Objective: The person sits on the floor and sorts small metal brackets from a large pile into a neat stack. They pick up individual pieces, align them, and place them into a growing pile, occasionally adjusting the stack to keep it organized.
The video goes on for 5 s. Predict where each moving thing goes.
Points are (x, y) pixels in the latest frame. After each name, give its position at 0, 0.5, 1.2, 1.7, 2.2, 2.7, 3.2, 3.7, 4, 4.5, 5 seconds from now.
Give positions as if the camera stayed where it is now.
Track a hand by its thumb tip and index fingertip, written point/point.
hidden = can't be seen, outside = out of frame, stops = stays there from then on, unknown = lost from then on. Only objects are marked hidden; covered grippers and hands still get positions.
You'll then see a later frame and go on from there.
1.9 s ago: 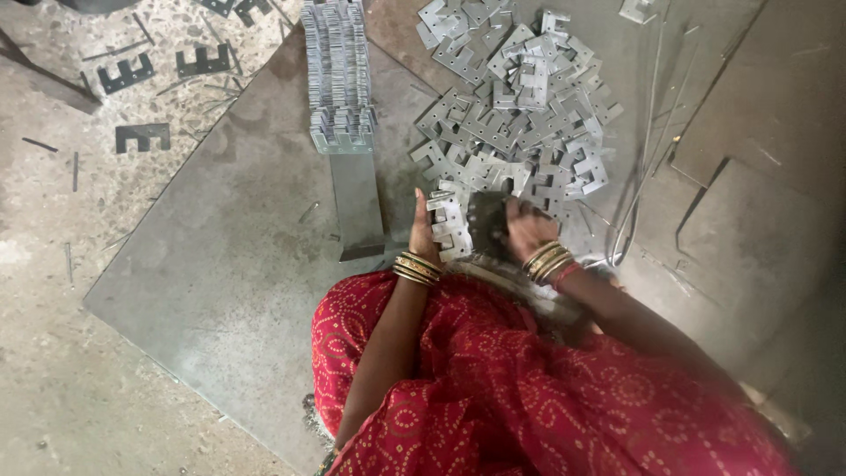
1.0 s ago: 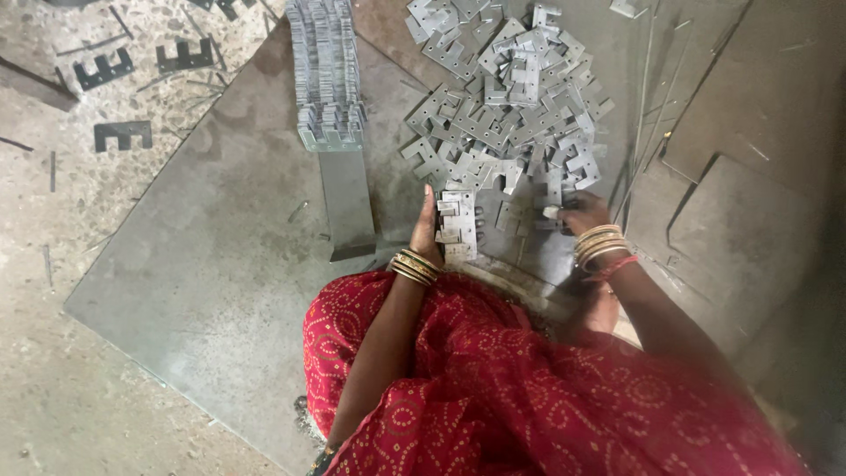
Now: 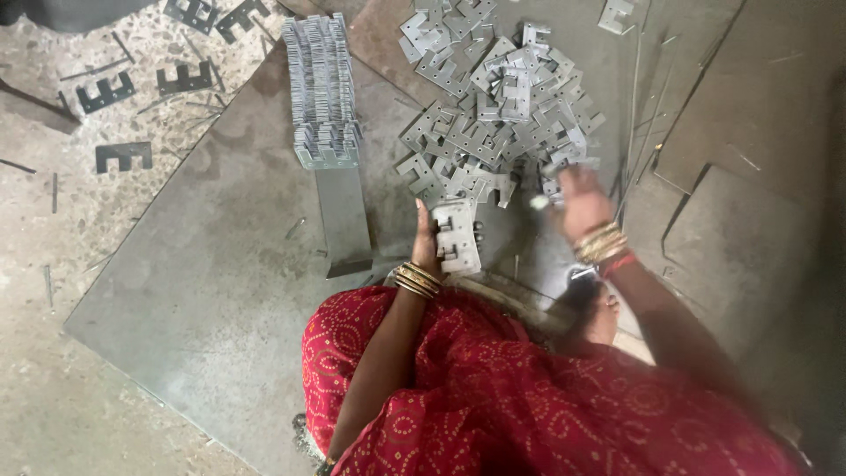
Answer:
stack of E-shaped metal plates: (456, 237) (457, 235) (432, 239) (429, 243) (426, 249) (419, 244) (419, 245) (430, 243) (435, 245) stops
E-shaped metal plate: hidden hidden hidden hidden (516, 193) (510, 193) (510, 193) (498, 202) (501, 203) hidden hidden
left hand: (416, 202)/(462, 209) (420, 201)/(459, 204) (401, 215)/(434, 217) (394, 217)/(420, 211) (390, 217)/(420, 212) (398, 222)/(421, 223) (393, 220)/(419, 220) (398, 216)/(422, 213) (408, 221)/(432, 223) (417, 224)/(437, 222) (414, 221)/(438, 217)
right hand: (552, 203)/(562, 177) (534, 207)/(535, 182) (486, 171)/(468, 152) (482, 210)/(470, 186) (473, 201)/(459, 188) (439, 197)/(447, 179) (433, 198)/(440, 172) (525, 215)/(500, 191) (517, 220)/(510, 199) (528, 202)/(502, 191) (507, 226)/(487, 202)

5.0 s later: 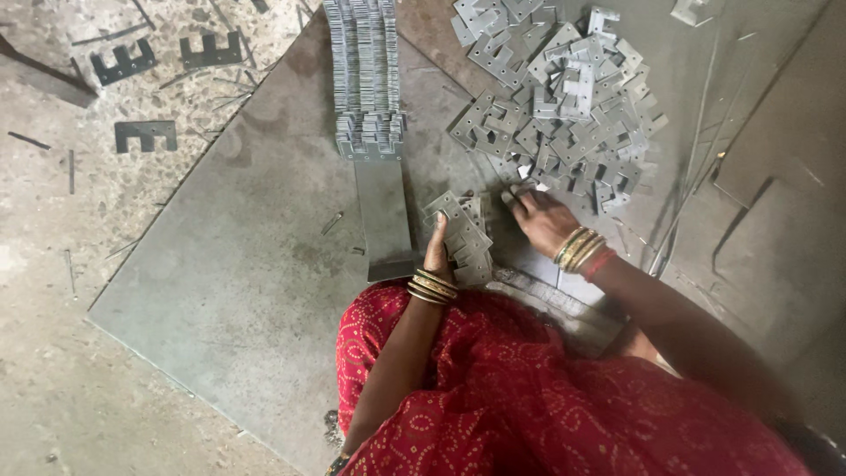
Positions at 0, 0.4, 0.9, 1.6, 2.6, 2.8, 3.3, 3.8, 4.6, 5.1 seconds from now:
left hand: (440, 214)/(462, 211) (421, 208)/(460, 205) (449, 221)/(467, 225) (472, 230)/(483, 233) (463, 221)/(488, 229) (461, 220)/(479, 219) (462, 221)/(478, 222) (459, 219)/(478, 222) (452, 214)/(474, 217) (463, 229)/(478, 228)
right hand: (533, 223)/(514, 198) (534, 210)/(527, 190) (608, 153)/(564, 130) (607, 162)/(582, 131) (557, 199)/(564, 158) (565, 203)/(565, 174) (564, 190)/(581, 164) (544, 225)/(560, 195) (578, 249)/(581, 233) (644, 145)/(656, 137)

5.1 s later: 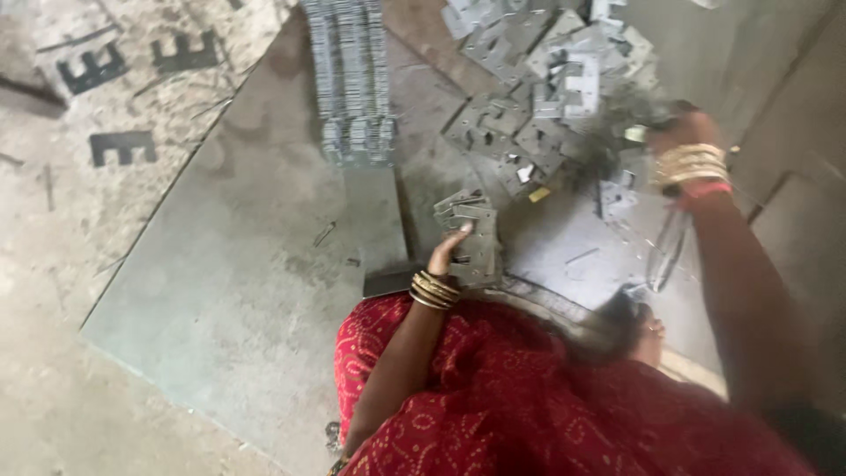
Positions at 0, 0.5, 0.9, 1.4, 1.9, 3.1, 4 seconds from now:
E-shaped metal plate: (580, 85) (580, 85) (580, 85) (576, 103) (573, 106) hidden hidden
left hand: (464, 225)/(479, 222) (446, 213)/(474, 209) (454, 218)/(477, 221) (454, 216)/(474, 218) (470, 220)/(471, 208) (452, 218)/(471, 215) (450, 215)/(468, 212)
right hand: (650, 131)/(662, 123) (580, 205)/(579, 171) (615, 132)/(632, 101) (603, 131)/(618, 116) (578, 123)/(592, 102) (537, 206)/(535, 174) (541, 189)/(534, 177)

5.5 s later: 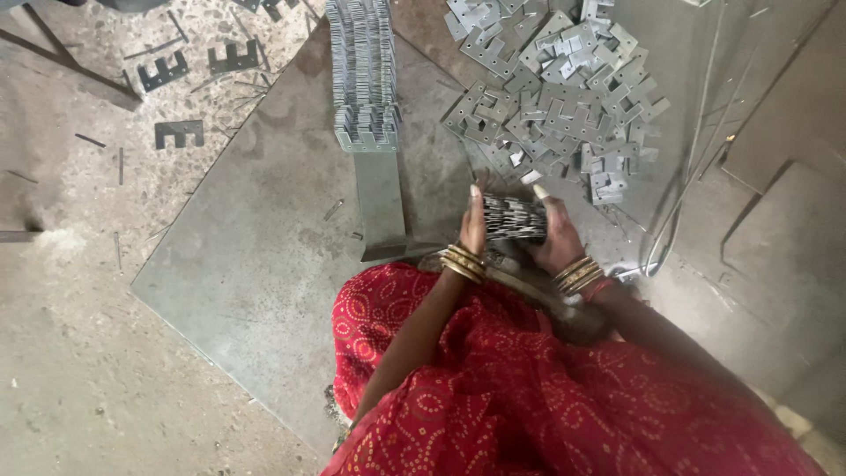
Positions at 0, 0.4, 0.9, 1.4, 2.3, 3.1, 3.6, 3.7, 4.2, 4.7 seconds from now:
stack of E-shaped metal plates: (513, 218) (518, 216) (522, 220) (521, 228) (516, 230) (410, 192) (343, 137) (338, 133) (359, 167) (359, 167)
dark E-shaped metal plate: hidden hidden hidden hidden (472, 241) (311, 190) (308, 196) (312, 196) (383, 224) outside
left hand: (470, 193)/(480, 180) (464, 177)/(484, 161) (462, 193)/(493, 176) (493, 202)/(500, 193) (495, 256)/(489, 251) (313, 216)/(311, 220) (315, 221)/(315, 226) (317, 223)/(314, 224) (398, 229)/(391, 218) (398, 226)/(385, 212)
right hand: (523, 233)/(544, 187) (521, 243)/(540, 186) (530, 241)/(553, 183) (531, 243)/(545, 196) (538, 253)/(527, 207) (416, 209)/(427, 181) (379, 177)/(337, 140) (357, 173)/(336, 111) (427, 203)/(436, 185) unknown

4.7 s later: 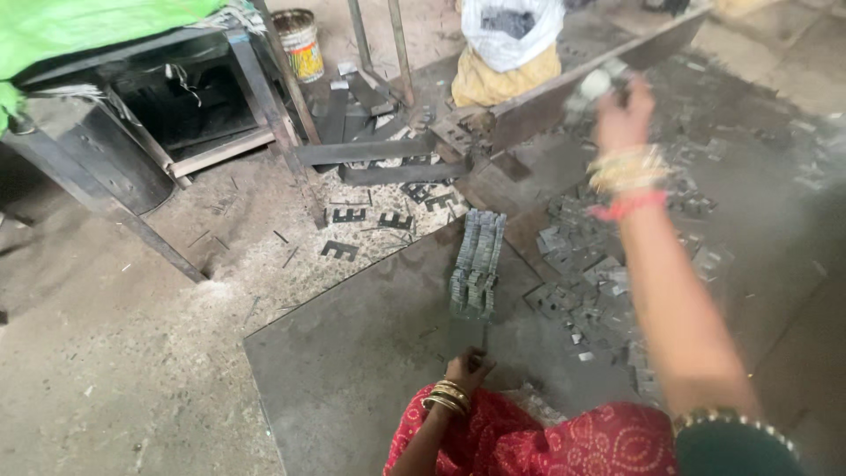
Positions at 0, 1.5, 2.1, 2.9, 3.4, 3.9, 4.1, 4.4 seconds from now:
stack of E-shaped metal plates: hidden hidden hidden hidden hidden (569, 329) (565, 335) (574, 350)
left hand: (494, 362)/(484, 353) outside outside (584, 335)/(576, 309) (568, 335)/(562, 319) (573, 336)/(563, 327) (572, 334)/(569, 331) (582, 350)/(568, 339)
right hand: (601, 93)/(612, 73) (711, 414)/(668, 377) (731, 464)/(695, 422) (692, 451)/(675, 441) (639, 365)/(635, 334) (639, 357)/(641, 347) (646, 342)/(642, 320) (648, 355)/(650, 333)

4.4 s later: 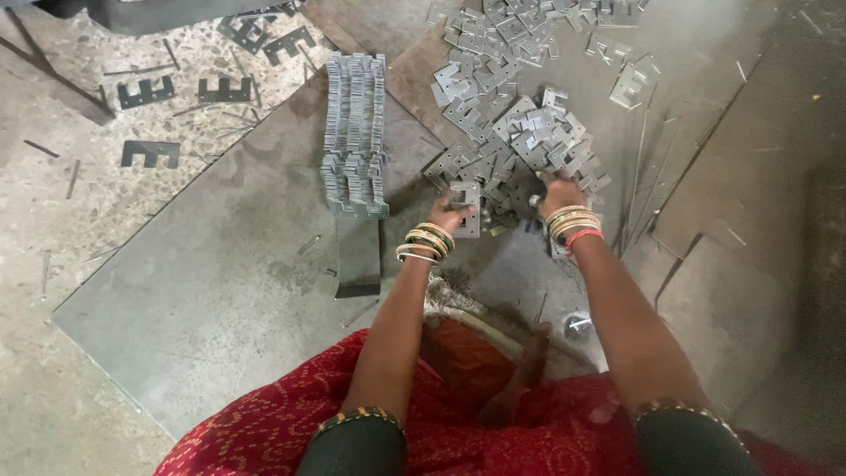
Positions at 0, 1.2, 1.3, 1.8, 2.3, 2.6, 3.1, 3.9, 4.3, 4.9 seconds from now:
stack of E-shaped metal plates: (464, 209) (478, 216) (473, 216) (475, 214) (465, 224) (468, 235) (472, 229) (477, 226) (474, 229) (479, 234)
left hand: (472, 208)/(457, 196) (459, 179)/(490, 198) (451, 179)/(479, 195) (445, 181)/(474, 190) (452, 190)/(475, 209) (466, 203)/(464, 214) (458, 196)/(480, 207) (451, 191)/(488, 205) (452, 191)/(482, 208) (462, 189)/(495, 215)
right hand: (540, 204)/(543, 177) (540, 200)/(540, 168) (534, 187)/(526, 159) (537, 193)/(535, 168) (532, 227)/(522, 203) (543, 222)/(534, 199) (550, 232)/(545, 217) (588, 233)/(582, 205) (588, 236)/(585, 207) (561, 228)/(573, 197)

